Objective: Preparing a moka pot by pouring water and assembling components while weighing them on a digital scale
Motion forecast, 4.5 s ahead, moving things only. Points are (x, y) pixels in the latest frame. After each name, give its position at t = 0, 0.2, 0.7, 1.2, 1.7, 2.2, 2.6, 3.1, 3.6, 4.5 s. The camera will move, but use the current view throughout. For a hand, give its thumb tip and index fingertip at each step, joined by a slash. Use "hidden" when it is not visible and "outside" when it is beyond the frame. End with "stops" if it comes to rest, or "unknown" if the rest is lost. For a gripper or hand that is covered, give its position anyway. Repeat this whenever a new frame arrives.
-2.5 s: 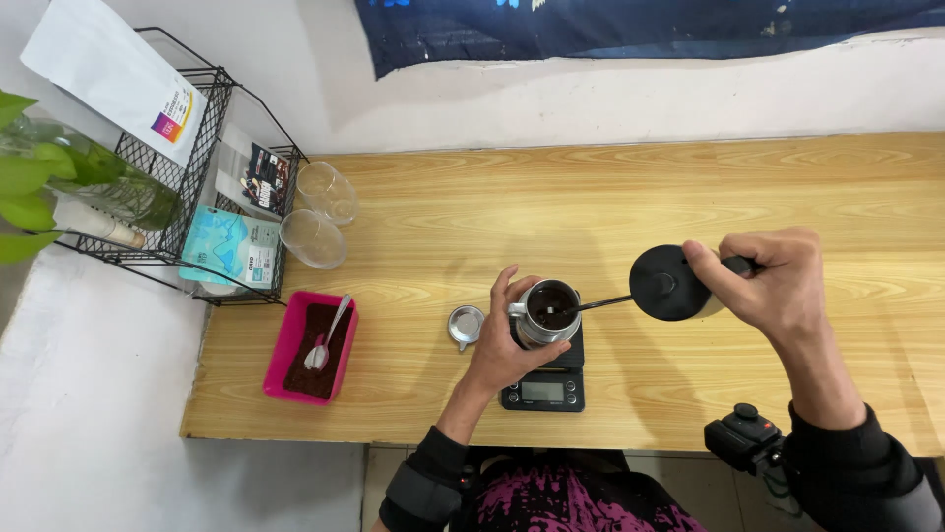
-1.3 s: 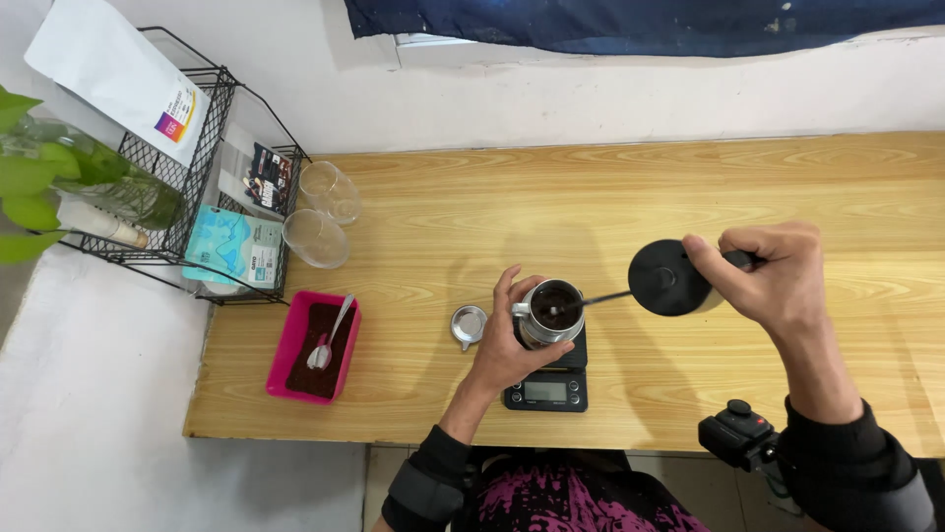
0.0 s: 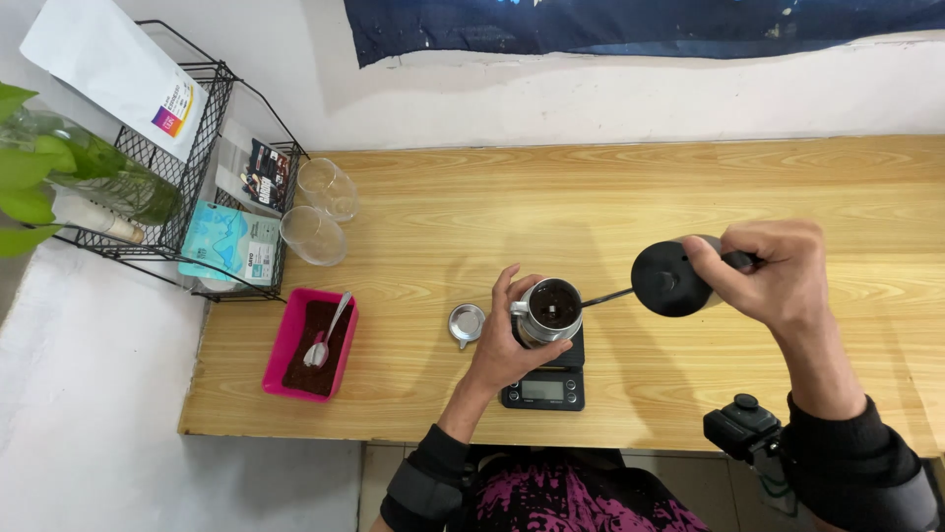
black gooseneck kettle: (676, 276) (676, 269) (676, 272) (679, 271) (679, 273) (675, 277) (677, 279) (673, 280) (669, 281) (667, 303)
right hand: (695, 239)/(750, 281) (696, 235)/(744, 278) (702, 238)/(758, 280) (707, 238)/(764, 282) (704, 239)/(765, 283) (702, 237)/(739, 286) (706, 236)/(719, 278) (704, 239)/(725, 290) (700, 243)/(731, 296) (697, 265)/(721, 316)

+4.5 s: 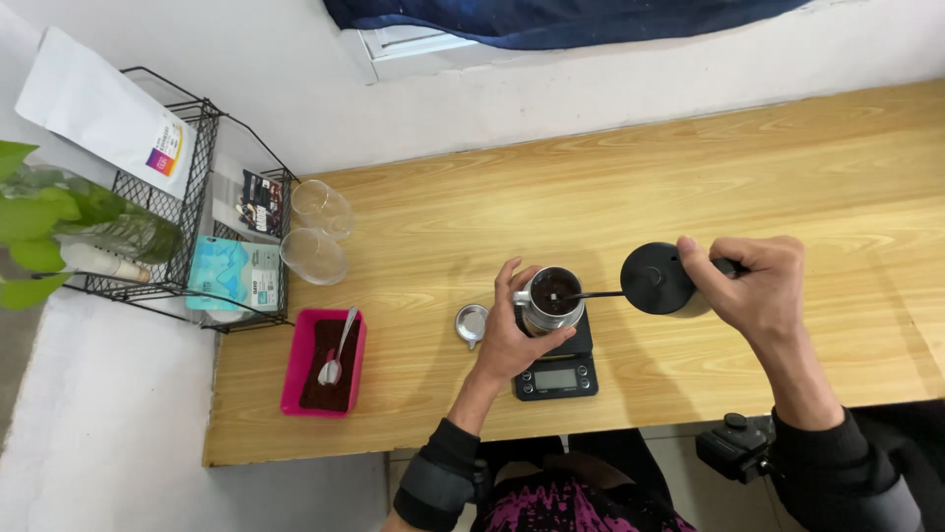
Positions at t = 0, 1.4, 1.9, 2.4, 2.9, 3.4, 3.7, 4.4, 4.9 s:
black gooseneck kettle: (664, 279) (688, 253) (685, 254) (686, 259) (687, 261) (689, 271) (684, 273) (668, 283) (666, 283)
right hand: (688, 238)/(718, 285) (688, 212)/(732, 253) (688, 214)/(738, 255) (691, 217)/(740, 255) (686, 219)/(735, 253) (713, 226)/(702, 245) (724, 256)/(714, 283) (680, 302)/(663, 310) (681, 303)/(664, 313)

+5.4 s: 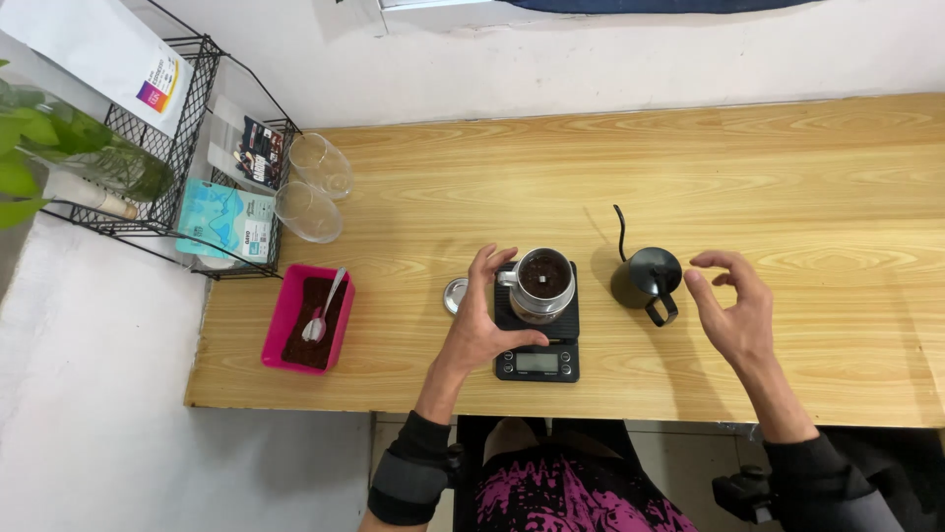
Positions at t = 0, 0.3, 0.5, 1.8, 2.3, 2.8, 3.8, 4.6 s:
round silver metal lid: (456, 296) (456, 296) (456, 296) (444, 264) (476, 250) (507, 257) (551, 278) (541, 276)
left hand: (547, 344)/(493, 243) (517, 346)/(461, 246) (499, 340)/(445, 251) (447, 251)/(442, 228) (515, 277)/(479, 208) (539, 284)/(514, 227) (556, 316)/(566, 250) (553, 316)/(540, 235)
right hand: (690, 272)/(696, 262) (640, 272)/(650, 241) (588, 292)/(605, 228) (540, 324)/(549, 243) (538, 329)/(548, 249) (539, 329)/(550, 252) (546, 321)/(554, 255) (545, 319)/(559, 255)

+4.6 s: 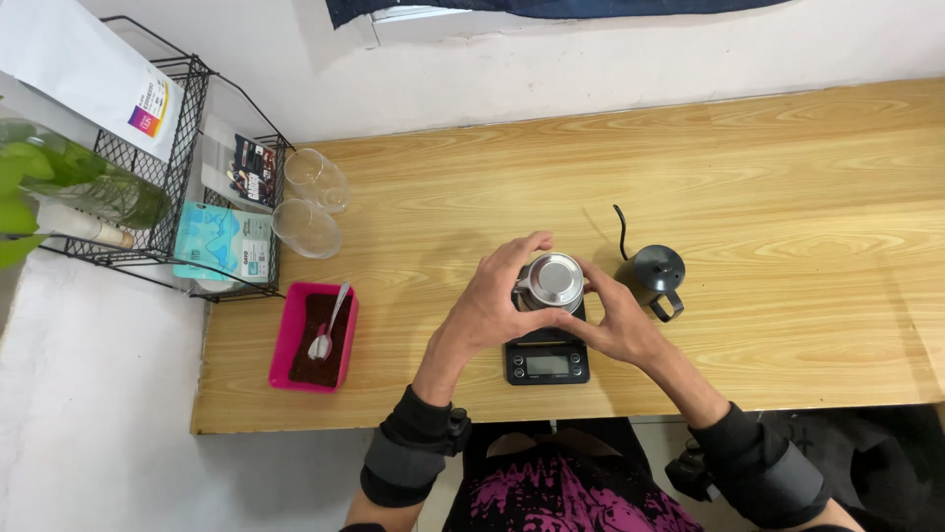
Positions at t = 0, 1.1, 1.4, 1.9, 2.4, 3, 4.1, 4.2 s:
left hand: (566, 318)/(547, 238) (529, 276)/(509, 304) (536, 277)/(511, 308) (533, 277)/(511, 309) (536, 277)/(506, 313) (538, 281)/(520, 316) (538, 278)/(527, 310) (537, 278)/(528, 310)
right hand: (555, 320)/(566, 256) (539, 331)/(547, 272) (547, 334)/(550, 273) stops

